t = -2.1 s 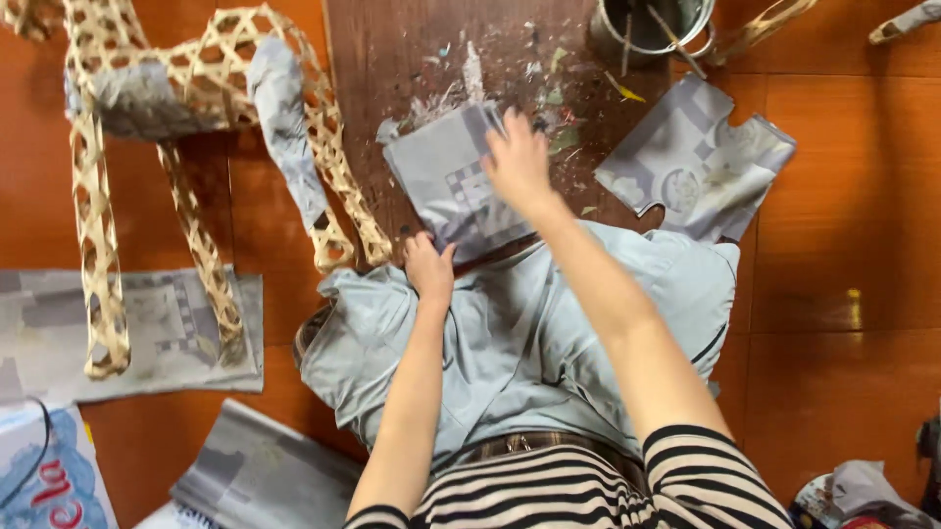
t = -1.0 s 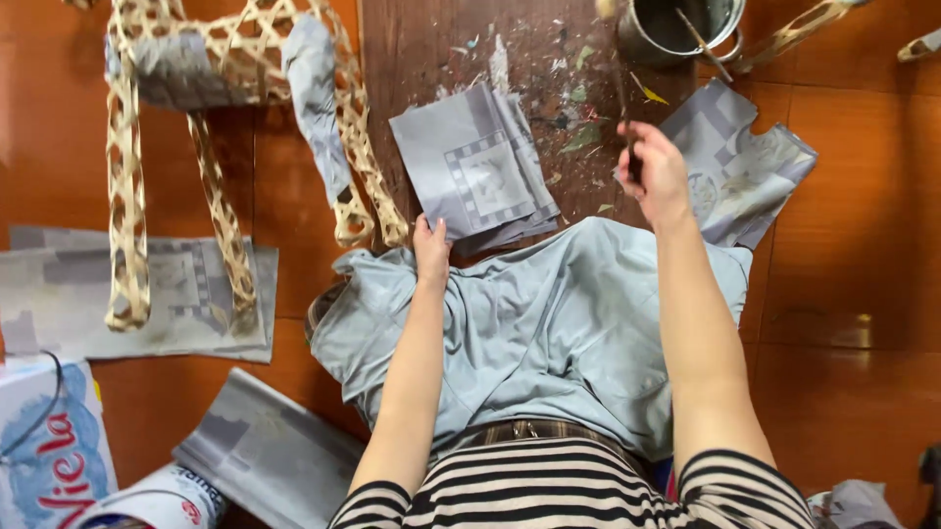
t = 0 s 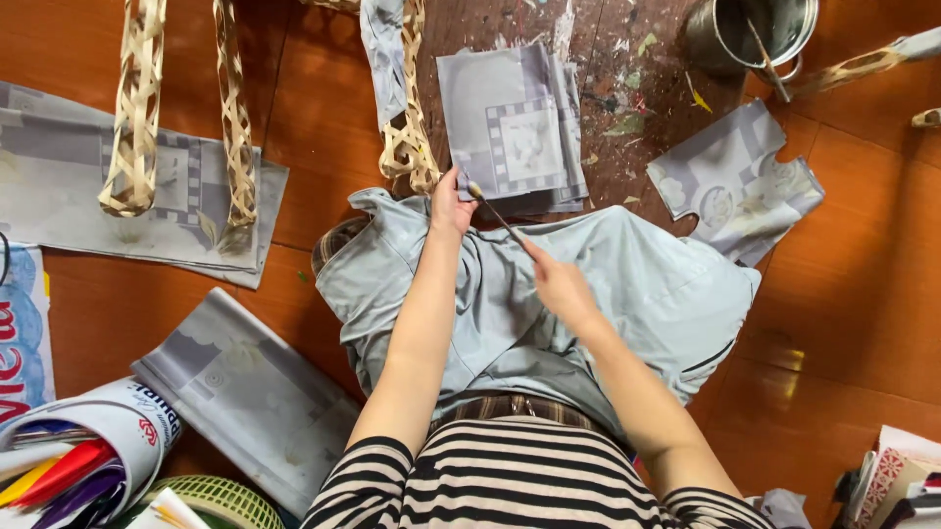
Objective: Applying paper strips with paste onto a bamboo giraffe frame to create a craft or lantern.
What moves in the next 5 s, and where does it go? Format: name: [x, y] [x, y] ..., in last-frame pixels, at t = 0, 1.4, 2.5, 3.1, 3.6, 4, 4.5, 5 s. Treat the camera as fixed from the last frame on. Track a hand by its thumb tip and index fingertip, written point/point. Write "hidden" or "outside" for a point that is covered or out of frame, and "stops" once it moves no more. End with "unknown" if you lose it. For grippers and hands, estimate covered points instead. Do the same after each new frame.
thin paste brush: [500, 219] [490, 104] [673, 80] [747, 46] stops
grey patterned paper sheet: [501, 123] [481, 123] [479, 113] [480, 101] stops
left hand: [457, 167]/[467, 163] [447, 178]/[452, 171] [443, 160]/[449, 155] stops
right hand: [540, 265]/[527, 237] [517, 156]/[506, 124] [652, 123]/[651, 111] [571, 111]/[561, 111] [455, 203]/[442, 169] [460, 187]/[454, 159] [461, 197]/[456, 174] [459, 190]/[449, 169]

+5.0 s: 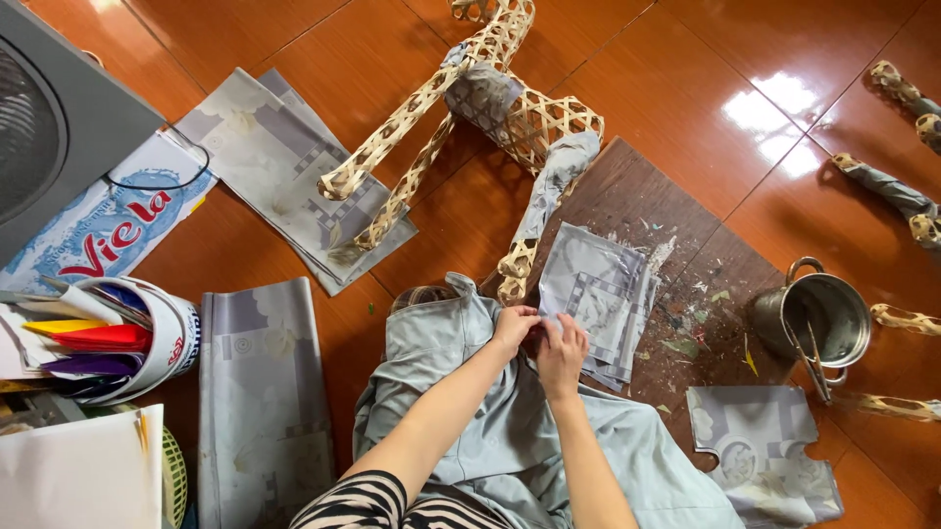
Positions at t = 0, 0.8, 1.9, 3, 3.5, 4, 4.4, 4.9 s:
woven bamboo giraffe frame: [523, 116] [523, 116] [640, 99] [644, 199] [645, 174] stops
grey patterned paper sheet: [591, 292] [661, 251] [771, 507] outside [631, 313] [570, 271] [587, 267] [597, 262]
left hand: [542, 315]/[542, 312] [390, 259]/[400, 258] [685, 8]/[680, 41] [606, 368]/[608, 364] [547, 255]/[575, 265] [518, 213]/[539, 217] [571, 225]/[573, 200] [568, 218]/[578, 188]
right hand: [544, 338]/[547, 319] [687, 261]/[685, 258] outside [658, 421]/[651, 406] [595, 225]/[610, 230] [572, 190]/[589, 185] [573, 184]/[597, 176] [538, 251]/[568, 208]

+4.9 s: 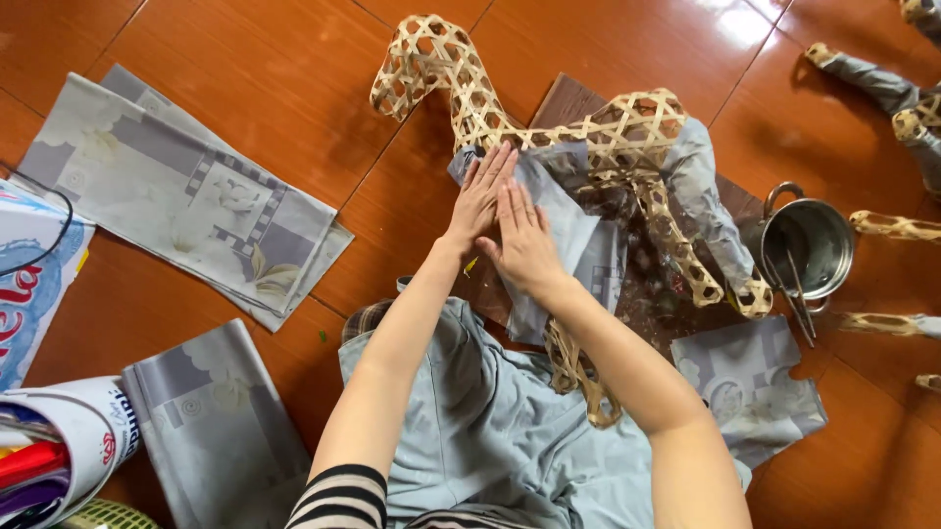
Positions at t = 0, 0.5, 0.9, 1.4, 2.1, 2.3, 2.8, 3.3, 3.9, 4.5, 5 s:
woven bamboo giraffe frame: [582, 151] [581, 162] [574, 152] [564, 159] [557, 156] [557, 157] [562, 154] [565, 130] [556, 157] [562, 181] [596, 121]
grey patterned paper sheet: [544, 235] [512, 246] [512, 247] [507, 237] [518, 231] [522, 226] [503, 194] [499, 180] [493, 217] [506, 220] [523, 110]
left hand: [508, 187]/[513, 152] [505, 186]/[506, 150] [516, 188]/[490, 160] [518, 196]/[480, 156] [513, 196]/[477, 161] [512, 196]/[475, 162] [532, 252]/[541, 243] [473, 227]/[474, 213] [502, 183]/[506, 194] [483, 191]/[508, 210] [537, 301]/[534, 288]
right hand: [481, 235]/[505, 184] [505, 231]/[504, 217] [504, 211]/[500, 197] [548, 272]/[534, 257] [555, 221]/[530, 216] [552, 215]/[526, 209] [495, 234]/[495, 197] [528, 227]/[530, 209] [511, 263]/[505, 272] [588, 376]/[560, 347] [612, 332]/[588, 267]

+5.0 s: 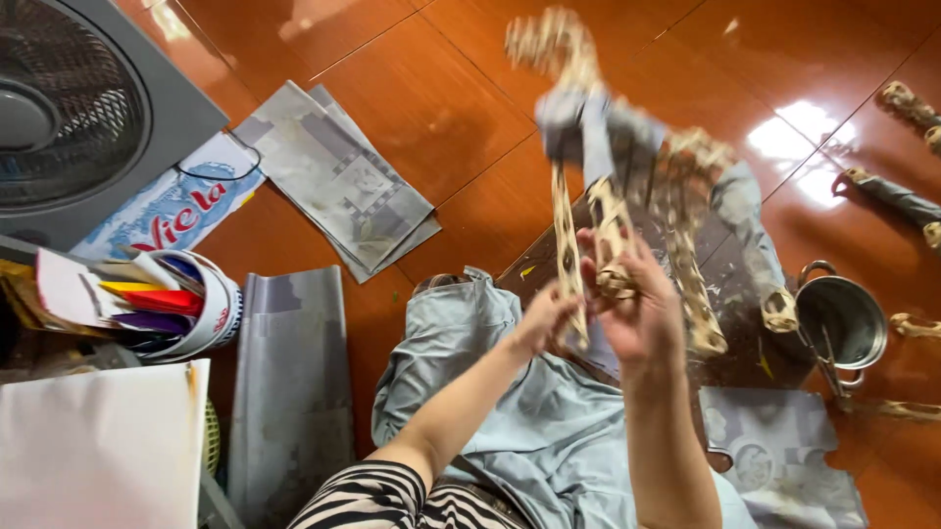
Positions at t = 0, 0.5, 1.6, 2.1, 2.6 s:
woven bamboo giraffe frame: [647, 144] [552, 18] [508, 163] [529, 139] [526, 106]
grey patterned paper sheet: [595, 144] [632, 120] [559, 216] [572, 202] hidden
left hand: [581, 297]/[581, 291] [561, 201]/[574, 161] [557, 320]/[556, 312] [568, 316]/[568, 309] [561, 312]/[554, 300]
right hand: [630, 258]/[621, 221] [598, 300]/[604, 284] [585, 334]/[590, 317] [534, 263]/[525, 260] [536, 258]/[526, 251]

